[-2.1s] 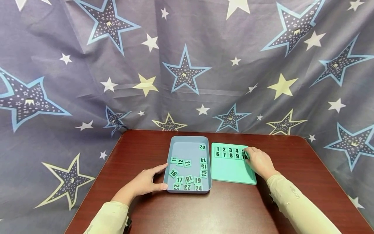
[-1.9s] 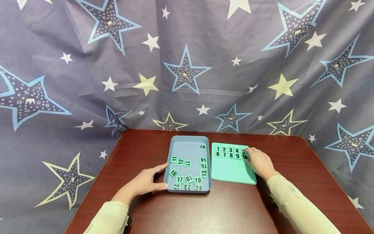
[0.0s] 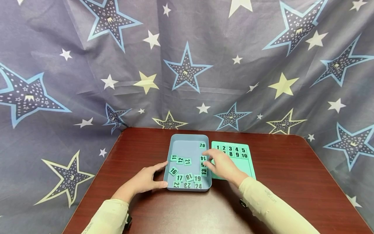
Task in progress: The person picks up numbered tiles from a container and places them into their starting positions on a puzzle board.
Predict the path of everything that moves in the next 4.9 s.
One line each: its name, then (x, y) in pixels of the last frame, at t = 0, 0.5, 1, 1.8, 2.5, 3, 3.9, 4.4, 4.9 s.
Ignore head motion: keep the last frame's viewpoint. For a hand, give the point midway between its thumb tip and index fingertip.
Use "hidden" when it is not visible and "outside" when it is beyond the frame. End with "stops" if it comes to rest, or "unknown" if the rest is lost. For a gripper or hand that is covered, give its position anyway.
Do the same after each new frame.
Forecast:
green number tile 11: (174, 158) (174, 158) (171, 160) (223, 158) (218, 161) (218, 158) stops
right hand: (198, 158) (178, 158) (168, 161) (216, 156) (215, 162) (216, 160) (213, 163) (197, 167) (179, 169)

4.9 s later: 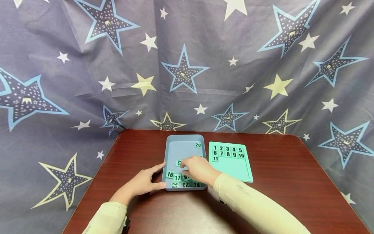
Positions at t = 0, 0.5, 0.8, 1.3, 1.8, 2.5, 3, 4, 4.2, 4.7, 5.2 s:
green number tile 12: (179, 163) (178, 163) (178, 164) (177, 165) (181, 166) (178, 168) (178, 166) (176, 163) (184, 156) (227, 162) (224, 162)
right hand: (177, 170) (172, 165) (172, 166) (173, 165) (176, 166) (174, 166) (174, 166) (174, 161) (181, 155) (222, 159) (221, 161)

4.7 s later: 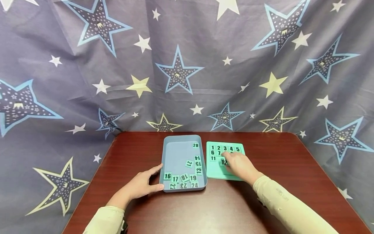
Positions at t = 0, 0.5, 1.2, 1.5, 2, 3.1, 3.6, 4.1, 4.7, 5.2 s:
right hand: (219, 158) (219, 160) (216, 157) (216, 158) (217, 157) (198, 164) (186, 171) (187, 172) (199, 162) (190, 169)

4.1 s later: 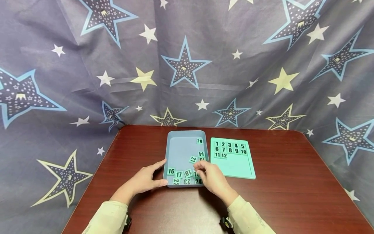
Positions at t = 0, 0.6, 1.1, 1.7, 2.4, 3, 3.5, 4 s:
right hand: (191, 168) (204, 159) (194, 166) (179, 168) (194, 145) (197, 151) (190, 158) (199, 146)

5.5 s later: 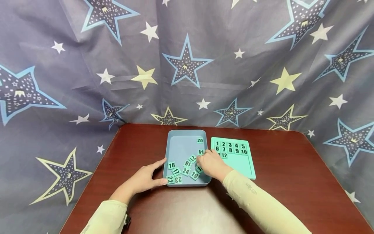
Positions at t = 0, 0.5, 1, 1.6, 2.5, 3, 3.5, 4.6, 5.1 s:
green number tile 13: (199, 169) (199, 167) (234, 151) (232, 156) stops
right hand: (194, 164) (193, 167) (226, 150) (227, 153) (227, 153) (229, 152) (229, 153) (193, 161) (183, 170)

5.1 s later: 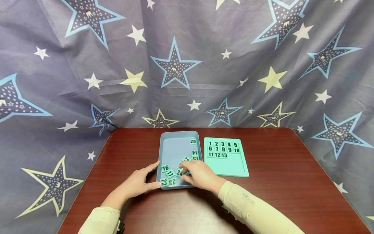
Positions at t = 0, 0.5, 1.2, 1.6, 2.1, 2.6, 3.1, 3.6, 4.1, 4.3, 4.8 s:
green number tile 14: (195, 153) (191, 152) (185, 152) (184, 152) (184, 151) (234, 152) (231, 156) stops
right hand: (176, 172) (182, 160) (183, 149) (179, 152) (179, 148) (226, 150) (226, 154) (225, 153) (217, 147) (206, 145) (184, 154)

